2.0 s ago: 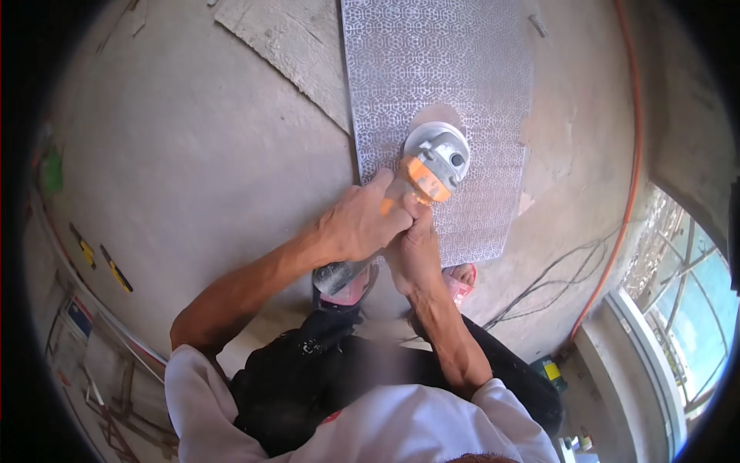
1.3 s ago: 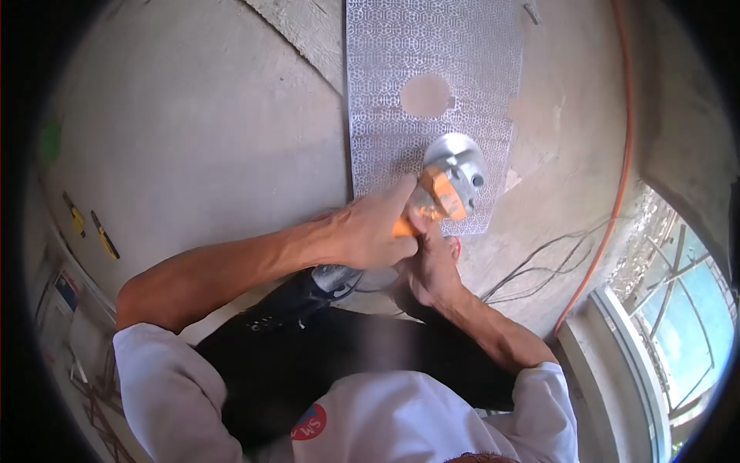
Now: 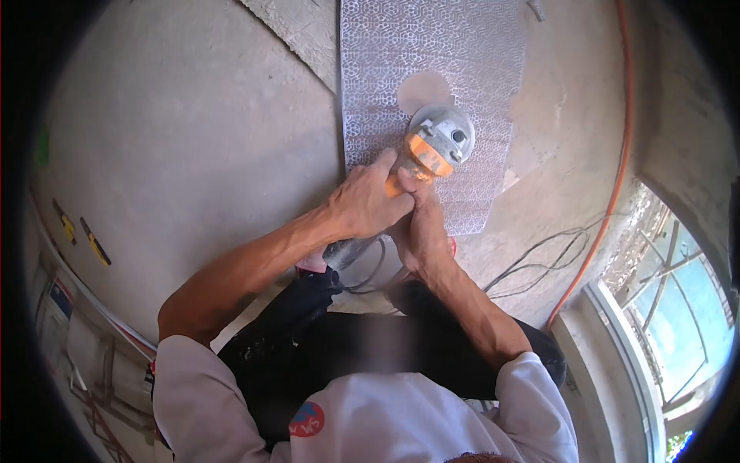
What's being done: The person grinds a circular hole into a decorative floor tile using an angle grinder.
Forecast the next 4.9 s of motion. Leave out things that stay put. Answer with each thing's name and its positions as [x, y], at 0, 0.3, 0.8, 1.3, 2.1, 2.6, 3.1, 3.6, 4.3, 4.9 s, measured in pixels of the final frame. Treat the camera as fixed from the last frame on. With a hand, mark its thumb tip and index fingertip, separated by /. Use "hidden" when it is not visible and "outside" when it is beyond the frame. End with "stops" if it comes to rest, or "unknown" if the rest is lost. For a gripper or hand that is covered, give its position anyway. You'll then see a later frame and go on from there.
orange and grey angle grinder: [421, 166] [420, 166] [419, 161] [422, 152] [426, 158] [425, 170] [424, 176] [426, 168] [423, 165] [441, 171]
left hand: [405, 191]/[390, 159] [406, 193]/[393, 166] [408, 185]/[390, 161] [414, 184]/[394, 159] [414, 188]/[395, 162] [414, 197]/[394, 168] [415, 205]/[398, 175] [415, 199]/[402, 169] [416, 195]/[400, 169] [434, 196]/[414, 170]
right hand: [407, 170]/[390, 164] [408, 171]/[395, 164] [406, 167]/[396, 155] [412, 165]/[402, 151] [413, 167]/[402, 159] [414, 175]/[405, 164] [413, 183]/[404, 173] [417, 175]/[408, 167] [413, 182]/[405, 163] [430, 181]/[427, 164]

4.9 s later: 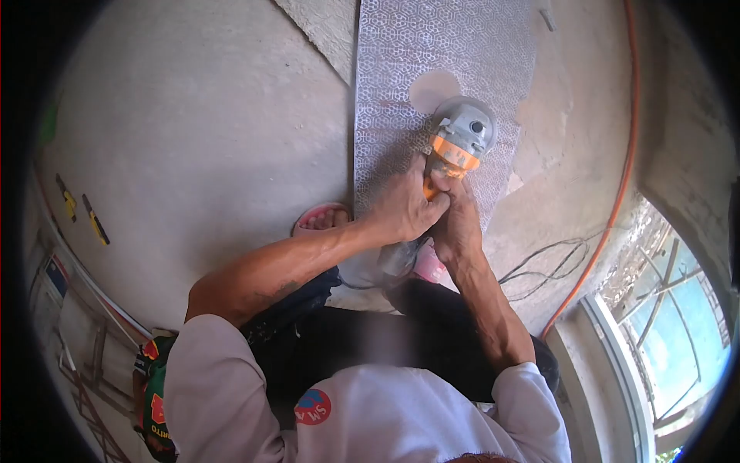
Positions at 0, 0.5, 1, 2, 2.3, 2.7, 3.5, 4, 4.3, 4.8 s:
orange and grey angle grinder: [449, 166] [446, 161] [446, 166] [449, 154] [444, 151] [441, 149] [439, 147] [432, 155] [433, 151] [428, 157]
left hand: [441, 190]/[422, 164] [443, 191]/[425, 165] [436, 190]/[420, 161] [439, 180]/[419, 152] [438, 178]/[420, 151] [436, 177]/[416, 149] [435, 177]/[415, 150] [427, 182]/[407, 157] [428, 180]/[406, 154] [420, 185]/[399, 159]
right hand: [438, 174]/[435, 159] [440, 174]/[437, 159] [436, 173]/[430, 164] [437, 163]/[429, 157] [435, 162]/[427, 154] [433, 160]/[423, 152] [434, 162]/[422, 153] [426, 165]/[415, 157] [426, 164]/[413, 158] [421, 168]/[409, 163]

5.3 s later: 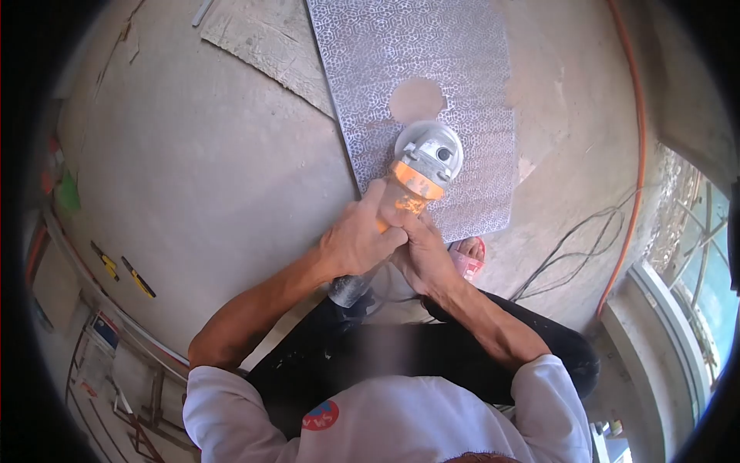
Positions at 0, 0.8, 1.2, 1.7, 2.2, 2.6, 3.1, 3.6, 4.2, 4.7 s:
orange and grey angle grinder: [410, 192] [420, 173] [424, 173] [422, 166] [423, 170] [420, 167] [418, 162] [419, 168] [420, 172] [417, 161]
left hand: [394, 228]/[385, 197] [410, 203]/[401, 172] [416, 202]/[405, 179] [414, 196]/[402, 173] [410, 198]/[398, 175] [410, 196]/[395, 177] [412, 197]/[396, 175] [415, 201]/[398, 177] [411, 206]/[396, 182] [411, 196]/[395, 175]
right hand: [389, 211]/[391, 190] [402, 188]/[407, 173] [408, 185]/[406, 175] [408, 179]/[403, 171] [405, 184]/[406, 171] [406, 176]/[394, 172] [409, 177]/[396, 176] [409, 179]/[395, 179] [410, 184]/[395, 182] [411, 177]/[394, 174]

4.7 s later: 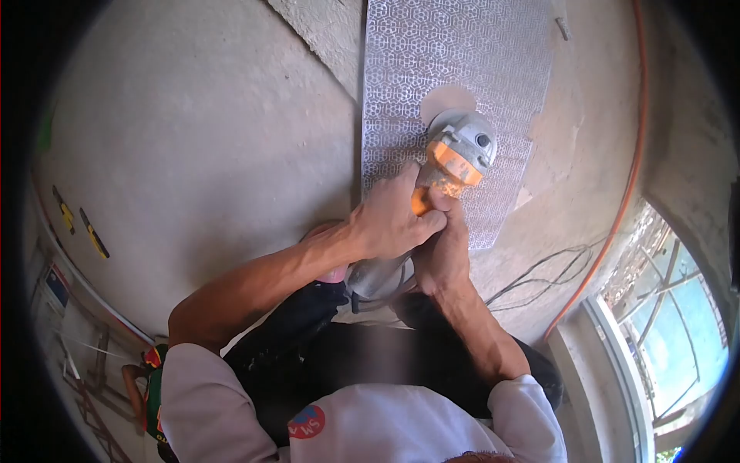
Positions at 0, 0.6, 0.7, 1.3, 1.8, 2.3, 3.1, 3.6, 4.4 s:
orange and grey angle grinder: [446, 176] [443, 205] [445, 202] [445, 180] [443, 187] [444, 163] [447, 181] stops
left hand: [434, 212]/[415, 183] [428, 235]/[415, 202] [427, 231]/[414, 199] [433, 210]/[417, 180] [429, 216]/[413, 187] [431, 198]/[411, 169] [432, 212]/[412, 186] stops
right hand: [440, 193]/[416, 182] [434, 215]/[414, 204] [434, 207]/[414, 197] [439, 189]/[418, 180] [434, 193]/[414, 184] [436, 175]/[414, 165] [438, 188]/[416, 178] stops

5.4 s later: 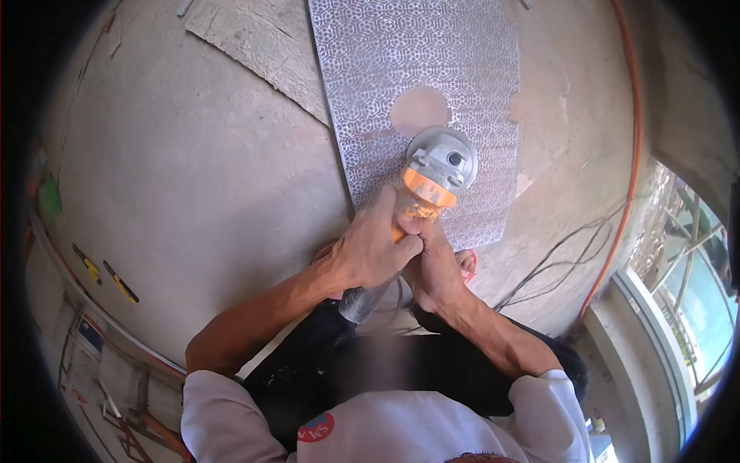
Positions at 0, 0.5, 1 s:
orange and grey angle grinder: [420, 200] [417, 193] [415, 184]
right hand: [409, 214]/[402, 196] [405, 209]/[395, 194] [408, 200]/[386, 195]

